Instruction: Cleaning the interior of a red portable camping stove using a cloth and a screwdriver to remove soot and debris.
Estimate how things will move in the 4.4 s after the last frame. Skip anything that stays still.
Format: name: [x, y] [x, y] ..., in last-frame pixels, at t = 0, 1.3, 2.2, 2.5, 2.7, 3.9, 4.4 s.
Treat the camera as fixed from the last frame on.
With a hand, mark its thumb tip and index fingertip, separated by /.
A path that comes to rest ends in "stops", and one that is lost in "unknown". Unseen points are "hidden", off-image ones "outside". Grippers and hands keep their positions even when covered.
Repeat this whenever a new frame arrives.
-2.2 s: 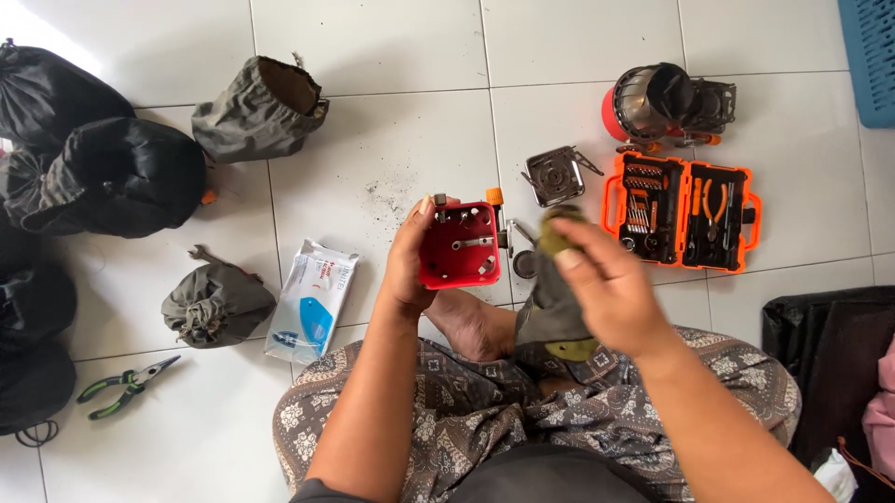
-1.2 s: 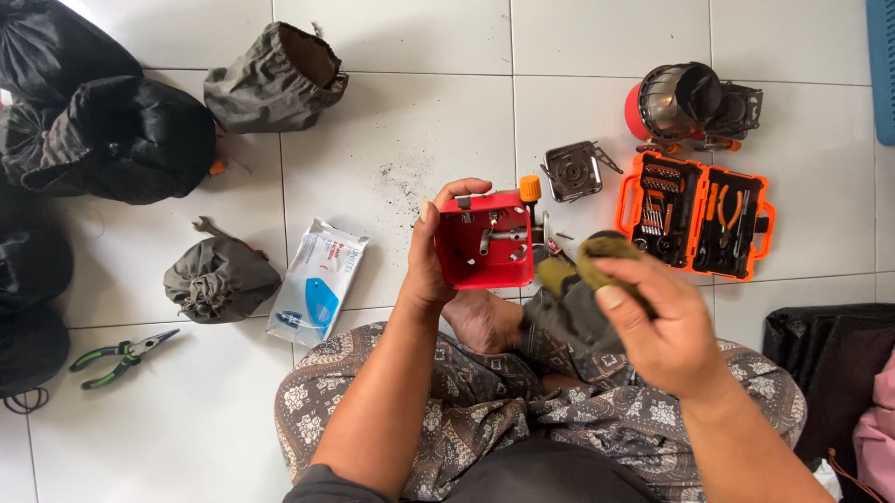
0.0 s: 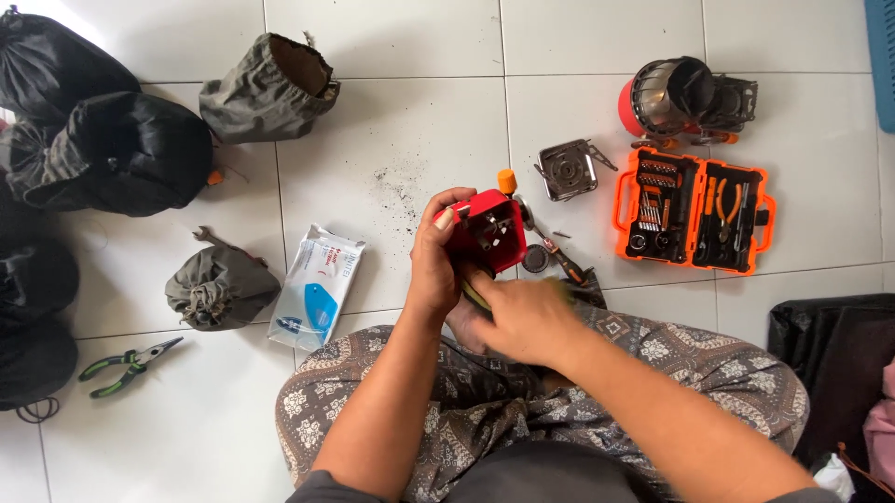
red camping stove body: [487, 232] [473, 226] [482, 229] [492, 235] [493, 241] [513, 273] [513, 297]
olive and grey cloth: [480, 295] [483, 320] [529, 258] [539, 211] [508, 204] [598, 246] [509, 246]
left hand: [449, 218]/[470, 190] [455, 221]/[447, 188] [435, 185]/[455, 197] [442, 198]/[462, 203] [458, 197]/[480, 198] [467, 205]/[502, 228] [484, 216]/[520, 245]
right hand: [475, 316]/[477, 289] [458, 306]/[457, 282] [538, 273]/[528, 246] [544, 231]/[541, 215] [512, 219]/[514, 206] [588, 220]/[573, 206] [523, 266]/[513, 267]

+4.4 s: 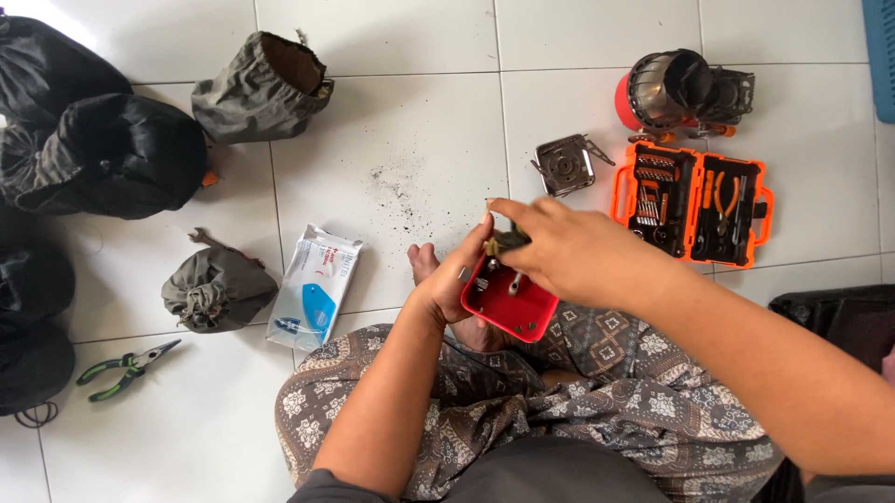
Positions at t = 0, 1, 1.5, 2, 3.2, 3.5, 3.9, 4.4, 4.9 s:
red camping stove body: [510, 295] [512, 295] [511, 284] [474, 245] [491, 219] [483, 221] [486, 222] [500, 230] [500, 224]
olive and grey cloth: [506, 243] [521, 253] [529, 249] [616, 286] [496, 306] [493, 320] stops
left hand: [481, 213]/[518, 242] [477, 210]/[512, 247] [503, 216]/[492, 234] [415, 197]/[493, 198] [467, 237]/[471, 188] [440, 229]/[449, 183] [441, 219]/[455, 176] [456, 219]/[473, 189] [452, 215]/[461, 187]
right hand: [521, 264]/[511, 264] [533, 279]/[515, 267] [549, 262]/[530, 266] [619, 259]/[617, 235] [487, 254]/[478, 264] [478, 303]/[477, 250] [471, 302]/[484, 242] [448, 315]/[468, 245] [472, 307]/[480, 241]

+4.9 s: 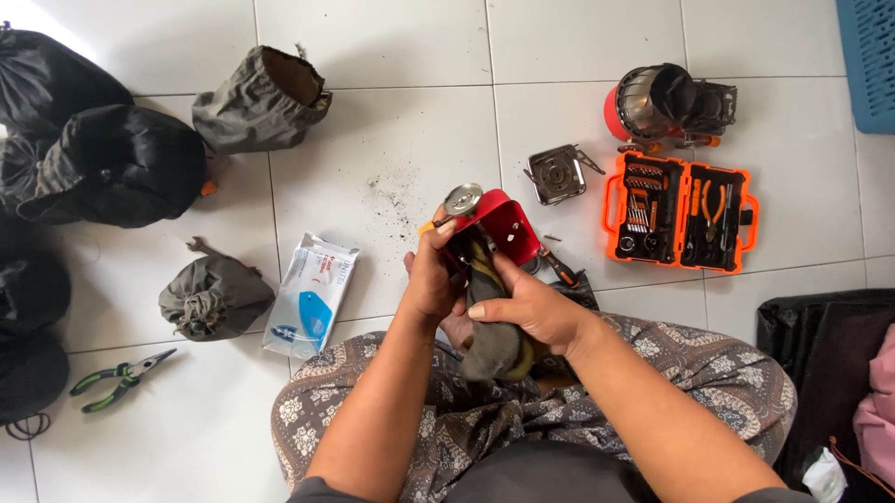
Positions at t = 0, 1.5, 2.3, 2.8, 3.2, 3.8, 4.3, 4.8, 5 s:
red camping stove body: [492, 231] [474, 251] [476, 253] [455, 235] [456, 227] [446, 220] stops
olive and grey cloth: [491, 321] [503, 239] [493, 254] [559, 264] [444, 298] [448, 285] [494, 299] [555, 261] [483, 296]
left hand: [446, 223]/[454, 195] [425, 215]/[458, 212] [421, 213]/[460, 209] [378, 198]/[437, 191] [388, 217]/[425, 206] [392, 222]/[394, 191] [377, 208]/[411, 183] [378, 205]/[427, 177] [377, 204]/[424, 176]
right hand: [466, 313]/[473, 248] [497, 265]/[491, 236] [477, 268]/[478, 246] [595, 248]/[569, 225] [452, 320]/[445, 270] [443, 296]/[439, 254] [488, 301]/[476, 268] [587, 241]/[538, 221] [495, 280]/[474, 268]

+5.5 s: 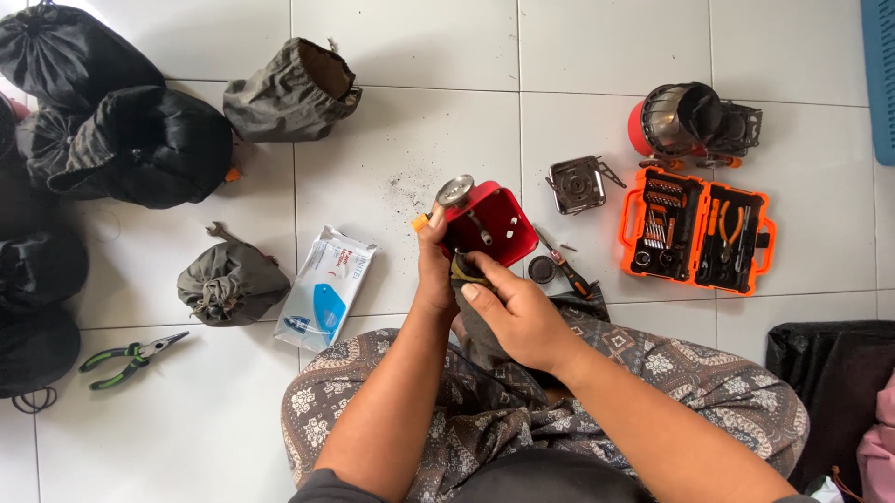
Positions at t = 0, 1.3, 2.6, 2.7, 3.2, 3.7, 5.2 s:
red camping stove body: [487, 228] [490, 237] [500, 247] [508, 252] [503, 248] [464, 245] [493, 248]
olive and grey cloth: [475, 307] [492, 319] [516, 322] [529, 337] [546, 268] [641, 263] [569, 249]
left hand: [431, 216]/[446, 195] [455, 234]/[465, 196] [459, 216]/[486, 202] [455, 232]/[495, 197] [481, 221]/[480, 182] [396, 199]/[474, 184] [475, 185]/[488, 206]
right hand: [467, 294]/[464, 257] [467, 317]/[473, 301] [504, 337]/[491, 285] [535, 323]/[507, 287] [552, 276]/[546, 255] [662, 254]/[662, 218] [531, 287]/[518, 237]

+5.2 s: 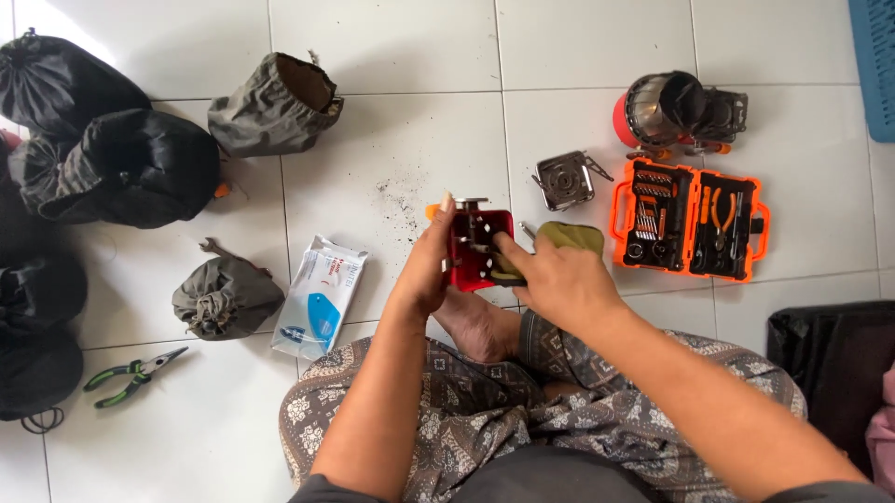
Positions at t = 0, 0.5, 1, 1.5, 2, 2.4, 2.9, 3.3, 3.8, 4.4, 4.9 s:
red camping stove body: [480, 247] [493, 229] [488, 245] [491, 248] [463, 233] [469, 234] [485, 246] [496, 261] [500, 268] [499, 261] [498, 251]
olive and grey cloth: [557, 245] [517, 294] [572, 252] [503, 294] [530, 317] [572, 249] [508, 266] [559, 303] [521, 282] [531, 288] [537, 264]
left hand: [456, 187]/[474, 207] [481, 210]/[493, 203] [471, 218]/[480, 211] [470, 224]/[485, 220] [402, 196]/[475, 208] [406, 195]/[486, 212] [449, 222]/[463, 209] [442, 207]/[507, 235] [475, 235]/[496, 255] [476, 209]/[496, 248] [481, 209]/[469, 226]
right hand: [521, 284]/[505, 235] [492, 282]/[492, 264] [507, 298]/[510, 254] [497, 323]/[504, 280] [518, 293]/[499, 309] [581, 253]/[566, 242] [488, 295]/[500, 253] [570, 294]/[548, 269] [519, 299]/[523, 266] [522, 302]/[514, 263] [521, 303]/[505, 272]

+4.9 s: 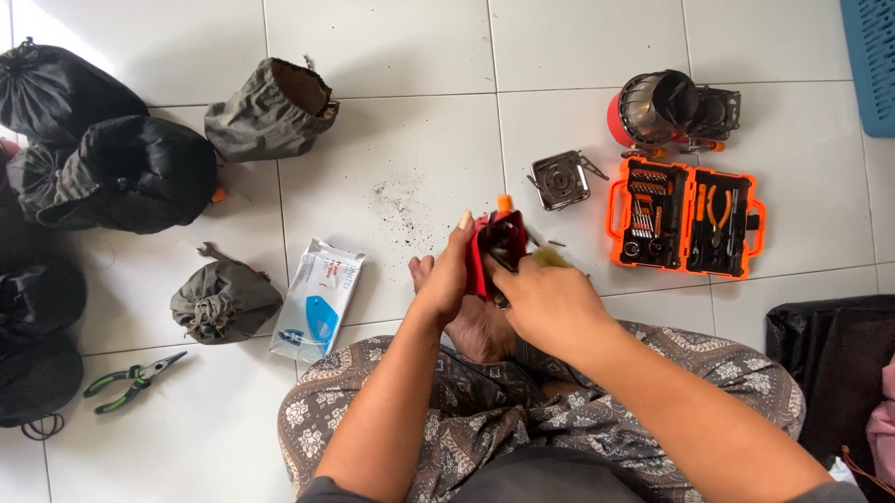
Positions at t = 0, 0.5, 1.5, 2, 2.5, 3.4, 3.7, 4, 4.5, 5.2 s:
red camping stove body: [495, 251] [499, 244] [472, 240] [492, 243] [483, 232] [473, 224] [480, 226] [482, 243] [484, 253] [501, 254]
olive and grey cloth: [534, 264] [507, 281] [527, 273] [543, 249] [492, 281] [497, 297] [599, 273] [506, 226] [512, 241] hidden
left hand: [478, 209]/[466, 227] [480, 218]/[472, 217] [421, 209]/[488, 206] [442, 204]/[478, 220] [487, 228]/[471, 205] [493, 229]/[463, 201] [509, 247]/[473, 200] [511, 257]/[486, 211] [497, 260]/[492, 223] [506, 270]/[501, 232]
right hand: [518, 303]/[503, 273] [500, 302]/[502, 255] [482, 308]/[487, 272] [533, 275]/[526, 260] [502, 302]/[506, 286] [481, 318]/[480, 295] [620, 236]/[575, 221] [496, 258]/[496, 223] [505, 264]/[489, 248] [538, 257]/[540, 259]

